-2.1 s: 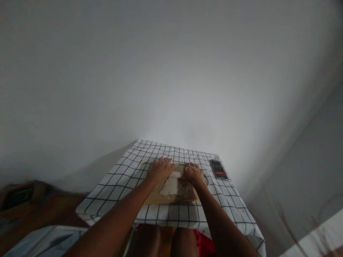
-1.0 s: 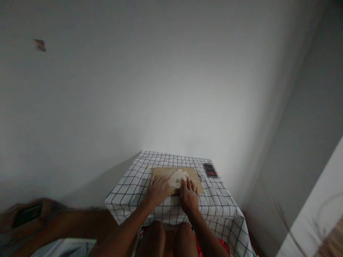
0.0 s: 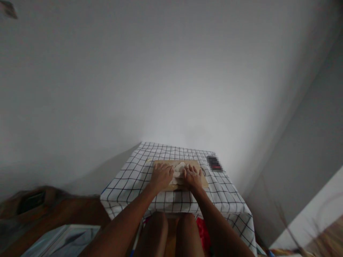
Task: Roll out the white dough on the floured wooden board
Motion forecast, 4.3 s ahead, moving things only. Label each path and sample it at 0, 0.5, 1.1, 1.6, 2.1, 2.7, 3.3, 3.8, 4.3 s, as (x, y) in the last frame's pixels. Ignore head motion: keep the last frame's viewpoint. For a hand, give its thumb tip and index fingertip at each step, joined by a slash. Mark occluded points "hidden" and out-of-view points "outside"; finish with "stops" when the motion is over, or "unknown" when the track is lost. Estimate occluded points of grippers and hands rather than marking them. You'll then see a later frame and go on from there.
wooden rolling pin: (178, 175) (179, 169) (178, 163) (178, 165) (178, 167) (179, 173) (178, 185) (177, 186) (179, 172)
left hand: (172, 169)/(174, 168) (175, 161)/(175, 158) (175, 148)/(173, 152) (175, 151)/(173, 154) (174, 161)/(173, 160) (174, 166)/(174, 165) (170, 183)/(172, 172) (170, 183)/(173, 173) (176, 168)/(175, 163)
right hand: (184, 170)/(185, 167) (185, 160)/(185, 161) (183, 148)/(184, 151) (185, 153)/(185, 154) (186, 161)/(187, 161) (187, 169)/(187, 168) (186, 185)/(187, 174) (186, 185)/(188, 175) (187, 170)/(188, 165)

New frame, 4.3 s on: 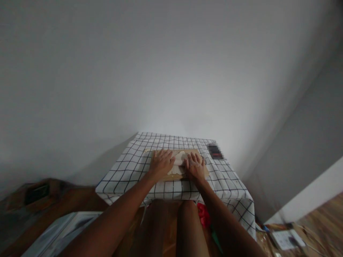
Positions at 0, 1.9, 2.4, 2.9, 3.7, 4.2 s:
wooden rolling pin: (178, 162) (177, 151) (179, 153) (179, 156) (179, 173) (178, 176)
left hand: (174, 158)/(174, 153) (176, 138)/(173, 142) (176, 145)/(174, 144) (175, 152)/(176, 152) (171, 170)/(176, 162) (167, 177)/(176, 167)
right hand: (186, 160)/(188, 155) (184, 142)/(184, 143) (186, 148)/(185, 149) (187, 152)/(186, 152) (192, 174)/(188, 164) (186, 170)/(188, 171)

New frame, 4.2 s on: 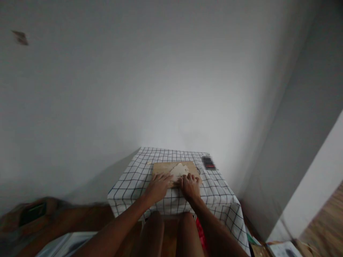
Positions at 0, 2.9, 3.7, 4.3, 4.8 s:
wooden rolling pin: (176, 183) (182, 167) (179, 175) (178, 184) (178, 184)
left hand: (167, 184)/(174, 176) (179, 160)/(178, 158) (174, 175)/(177, 168) (170, 184)/(174, 176) (173, 183)/(174, 176)

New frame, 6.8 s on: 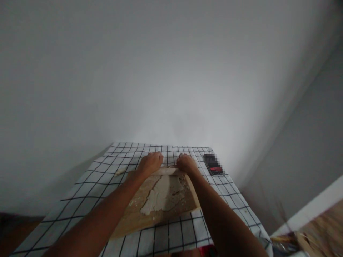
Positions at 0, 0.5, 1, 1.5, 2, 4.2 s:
wooden rolling pin: (167, 171) (167, 178) (165, 198) (163, 224) (164, 209) (167, 178)
left hand: (162, 155)/(160, 158) (158, 172)/(160, 168) (150, 209)/(162, 190) (142, 236)/(153, 211) (153, 211)/(157, 194) unknown
right hand: (180, 160)/(180, 159) (180, 170)/(180, 168) (180, 204)/(179, 186) (183, 233)/(175, 209) (177, 201)/(175, 188) (178, 174)/(179, 170)

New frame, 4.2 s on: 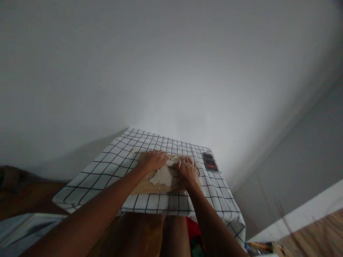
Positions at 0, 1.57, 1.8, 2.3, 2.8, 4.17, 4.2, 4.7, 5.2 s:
wooden rolling pin: (171, 163) (167, 184) (168, 174) (169, 168) (170, 162) (170, 168) (170, 169) (168, 173) (166, 184)
right hand: (180, 162)/(181, 160) (175, 178)/(179, 170) (176, 172)/(179, 166) (179, 164)/(179, 165) (180, 153)/(182, 156) (176, 167)/(177, 166) (176, 167)/(177, 166) (177, 172)/(179, 167) (175, 181)/(178, 172)

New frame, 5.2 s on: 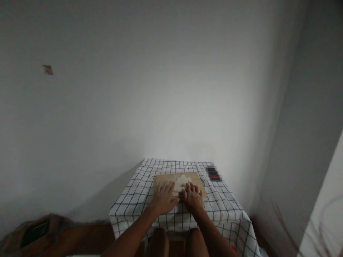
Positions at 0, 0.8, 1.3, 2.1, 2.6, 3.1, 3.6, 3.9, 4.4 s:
wooden rolling pin: (179, 195) (181, 186) (181, 183) (181, 177) (182, 178) (181, 180) (181, 184) (180, 186) (179, 195)
left hand: (178, 199)/(176, 184) (178, 185)/(178, 180) (181, 177)/(180, 177) (181, 164)/(179, 169) (180, 168)/(178, 170) (178, 177)/(179, 176) (178, 180)/(179, 180) (177, 191)/(180, 182) (176, 200)/(179, 188)
right hand: (185, 191)/(187, 185) (185, 184)/(185, 184) unknown

